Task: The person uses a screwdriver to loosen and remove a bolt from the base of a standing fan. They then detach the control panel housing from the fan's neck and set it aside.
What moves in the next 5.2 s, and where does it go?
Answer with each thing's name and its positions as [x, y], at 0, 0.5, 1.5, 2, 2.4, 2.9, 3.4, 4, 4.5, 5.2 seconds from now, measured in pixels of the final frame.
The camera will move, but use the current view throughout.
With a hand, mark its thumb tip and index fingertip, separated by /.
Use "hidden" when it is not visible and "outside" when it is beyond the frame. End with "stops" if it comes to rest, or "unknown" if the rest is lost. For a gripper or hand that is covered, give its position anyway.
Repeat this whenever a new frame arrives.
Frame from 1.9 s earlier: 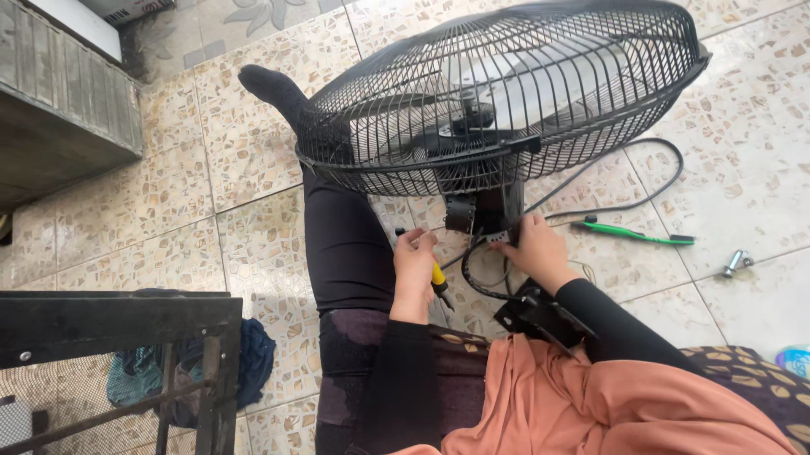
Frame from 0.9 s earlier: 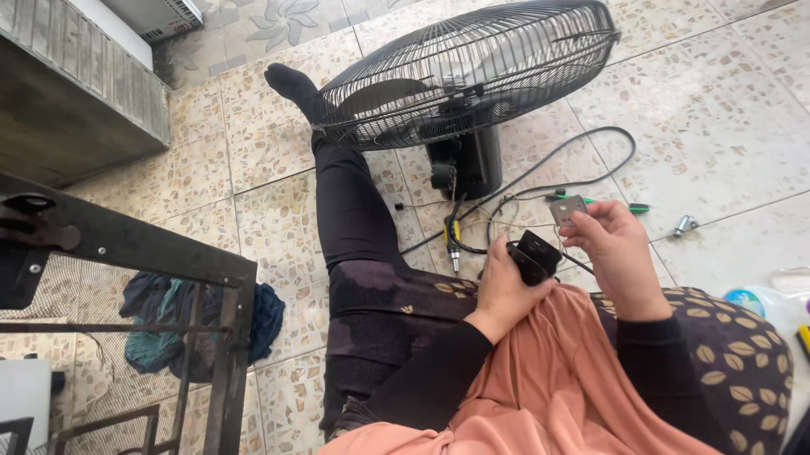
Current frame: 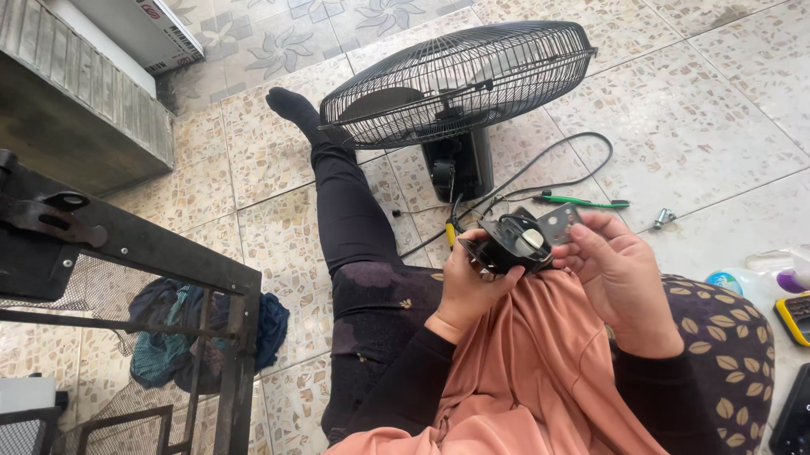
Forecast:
black control panel housing: [511, 244] [468, 236] [480, 232] [481, 234] [481, 237] [482, 241] [484, 254] [467, 254] [470, 264] [515, 250]
small metal plate with holes: [558, 224] [527, 229] [497, 233] hidden hidden hidden hidden [472, 238] [426, 217] [419, 231]
left hand: [519, 270]/[489, 234] [465, 236]/[450, 209] [502, 247]/[463, 228] [505, 255]/[469, 229] [508, 259]/[476, 230] [508, 264]/[482, 228] [486, 241]/[486, 237] [463, 231]/[464, 230] [416, 225]/[425, 209] [409, 223]/[418, 220]
right hand: [582, 229]/[578, 218] [549, 234]/[550, 226] [509, 240]/[519, 239] [508, 241]/[516, 241] [508, 240]/[518, 240] [506, 237]/[516, 232] [499, 245]/[507, 242] [482, 244]/[491, 238] [488, 257]/[502, 253] [542, 240]/[545, 228]

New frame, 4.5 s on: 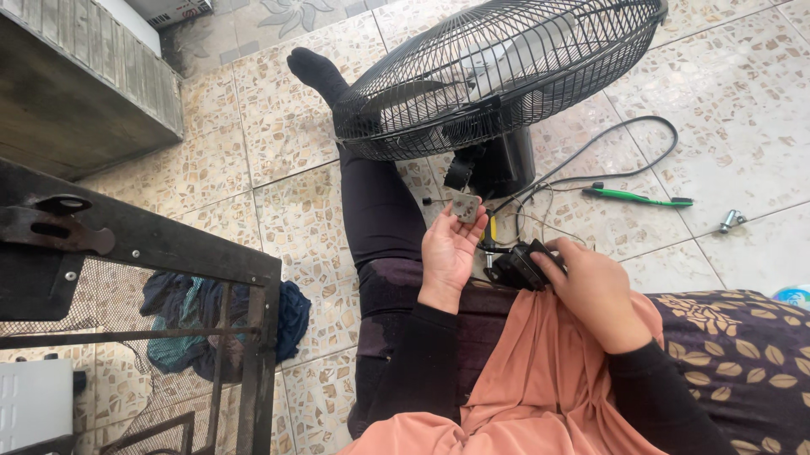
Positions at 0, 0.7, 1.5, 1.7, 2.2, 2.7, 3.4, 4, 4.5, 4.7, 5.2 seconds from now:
black control panel housing: [521, 267] [568, 252] [573, 223] [576, 224] [551, 249] [554, 238] [551, 250] [574, 228] [571, 205] [567, 202] [544, 198]
small metal plate with holes: [464, 206] [454, 220] [480, 232] [481, 227] [493, 241] [485, 258] hidden hidden hidden hidden hidden
left hand: [453, 215]/[463, 197] [444, 211]/[453, 207] [470, 219]/[478, 216] [470, 212]/[479, 216] [487, 221]/[493, 227] [493, 238]/[499, 228] [531, 290]/[521, 269] [551, 264]/[544, 247] [561, 247]/[544, 240] [554, 238]/[544, 236] [523, 224]/[532, 228]
right hand: [536, 256]/[551, 252] [595, 239]/[599, 225] [608, 251]/[577, 230] [597, 258]/[570, 227] [547, 308]/[524, 267] [575, 283]/[560, 249] [594, 210]/[588, 212] [623, 172]/[621, 167] [596, 171]/[623, 138] [579, 227]/[599, 203] [533, 282]/[539, 243]

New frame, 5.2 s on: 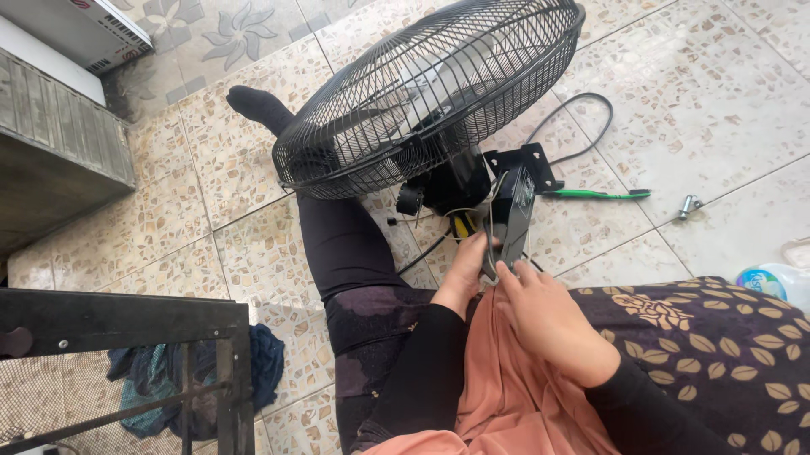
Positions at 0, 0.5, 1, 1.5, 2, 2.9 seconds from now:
black control panel housing: [511, 209] [498, 203] [505, 204] [520, 221] [528, 241] [517, 246]
left hand: [493, 236]/[503, 240] [473, 249]/[498, 234] [475, 235]/[493, 240] [530, 272]/[489, 235] [485, 263]/[470, 242] [432, 243]/[428, 236]
right hand: [503, 303]/[504, 263] [526, 288]/[521, 282] [530, 263]/[527, 247] [524, 238]/[519, 232] [535, 242]/[533, 233] [516, 234]/[515, 218]

